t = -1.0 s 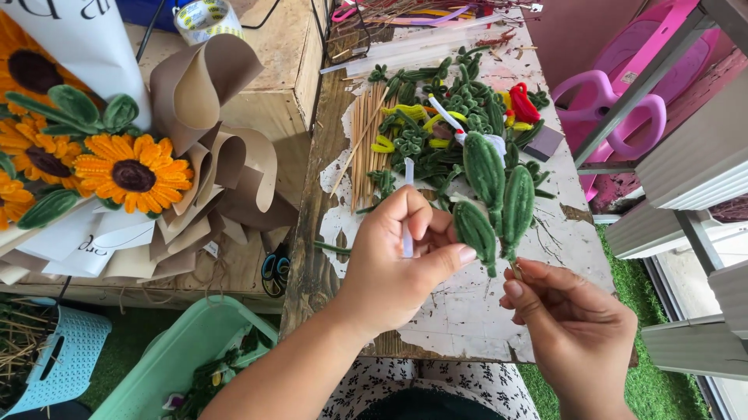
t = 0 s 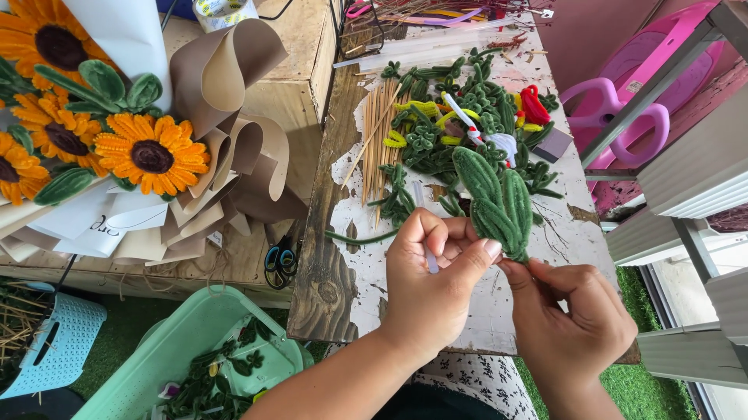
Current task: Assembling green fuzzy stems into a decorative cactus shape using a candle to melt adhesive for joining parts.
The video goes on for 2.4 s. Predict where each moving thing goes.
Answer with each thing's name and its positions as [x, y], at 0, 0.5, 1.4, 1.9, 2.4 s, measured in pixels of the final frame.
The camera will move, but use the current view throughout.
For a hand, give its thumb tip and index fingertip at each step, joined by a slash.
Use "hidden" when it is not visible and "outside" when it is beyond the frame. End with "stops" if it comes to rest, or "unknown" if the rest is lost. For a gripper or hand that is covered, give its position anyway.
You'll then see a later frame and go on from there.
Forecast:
green pipe-cleaner leaf sprig: [497, 210] [492, 215] [557, 223] [529, 235] [525, 231]
translucent glue stick: [425, 228] [415, 216] [360, 104] [390, 237] [392, 241]
left hand: [489, 245]/[438, 254] [496, 239]/[440, 237] [319, 124]/[363, 124] [405, 241]/[402, 233] [405, 245]/[397, 243]
right hand: [507, 259]/[535, 275] [518, 262]/[527, 268] [558, 283]/[572, 273] [541, 304]/[543, 286] [538, 297]/[540, 280]

